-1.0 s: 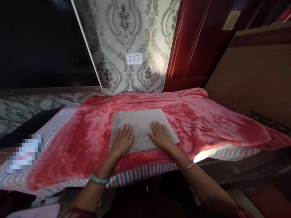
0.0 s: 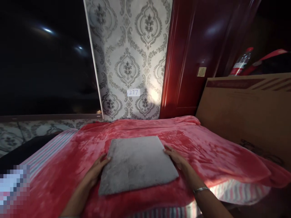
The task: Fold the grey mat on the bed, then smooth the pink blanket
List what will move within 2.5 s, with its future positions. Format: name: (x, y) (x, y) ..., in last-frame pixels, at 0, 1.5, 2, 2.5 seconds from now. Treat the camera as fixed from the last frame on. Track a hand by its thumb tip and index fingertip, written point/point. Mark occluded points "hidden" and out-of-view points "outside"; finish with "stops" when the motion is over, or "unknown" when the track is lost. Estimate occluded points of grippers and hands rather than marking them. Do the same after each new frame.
grey folded mat: (137, 163) (143, 156) (141, 160) (140, 169)
left hand: (113, 156)/(109, 153) (112, 150)/(112, 148) (124, 154)/(122, 151) (116, 165)/(117, 161)
right hand: (164, 150)/(162, 144) (167, 156)/(173, 148) (164, 161)/(169, 150) (173, 151)/(171, 147)

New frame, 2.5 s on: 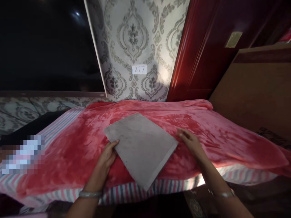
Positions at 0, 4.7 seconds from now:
left hand: (119, 141)/(120, 138) (131, 130)/(131, 125)
right hand: (178, 133)/(176, 129) (172, 138)/(167, 131)

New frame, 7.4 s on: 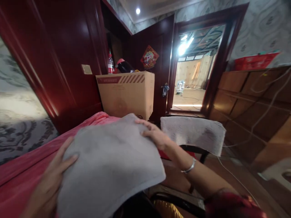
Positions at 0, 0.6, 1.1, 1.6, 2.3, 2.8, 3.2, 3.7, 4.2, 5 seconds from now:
grey folded mat: (111, 160) (191, 126) (192, 128) (192, 128) (191, 127) (191, 126) (190, 125) (190, 130) (176, 137) hidden
right hand: (141, 135)/(135, 122) (209, 115)/(205, 107) (212, 117)/(207, 110) (212, 115)/(211, 111) (197, 131)/(193, 112) (204, 134)/(199, 113) (206, 133)/(202, 113) (208, 135)/(201, 114) (138, 175)/(128, 167) (92, 185)/(89, 175)

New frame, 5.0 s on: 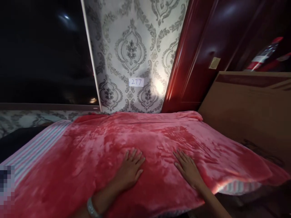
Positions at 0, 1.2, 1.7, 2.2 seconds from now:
left hand: (141, 171)/(146, 160) (127, 167)/(128, 153) (124, 169)/(128, 156) (125, 171)/(130, 163)
right hand: (175, 163)/(173, 153) (188, 162)/(184, 152) unknown

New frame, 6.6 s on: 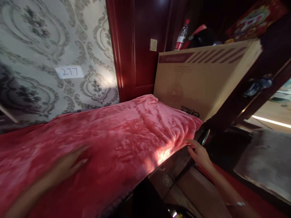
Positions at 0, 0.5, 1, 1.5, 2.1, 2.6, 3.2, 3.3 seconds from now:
pink plush blanket: (93, 151) (103, 135) (106, 136) (97, 143) (105, 136) (113, 129) stops
left hand: (83, 156)/(85, 149) (114, 139)/(114, 132) (114, 139)/(114, 133) (117, 142)/(117, 133) (117, 142)/(117, 134) (114, 146)/(117, 135) stops
right hand: (188, 147)/(181, 141) (190, 117)/(195, 116) (200, 118)/(201, 120) (160, 120)/(160, 113) (163, 110)/(162, 108) (161, 106)/(163, 106) (154, 106)/(155, 104) (151, 111)/(152, 108)

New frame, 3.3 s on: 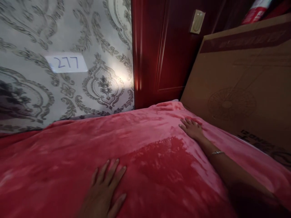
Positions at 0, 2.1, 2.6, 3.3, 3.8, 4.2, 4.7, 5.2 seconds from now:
pink plush blanket: (121, 160) outside outside outside stops
left hand: (119, 191)/(125, 168) outside outside outside (36, 215)/(46, 189) (35, 215)/(44, 189) (31, 210)/(44, 188) (30, 209)/(43, 190)

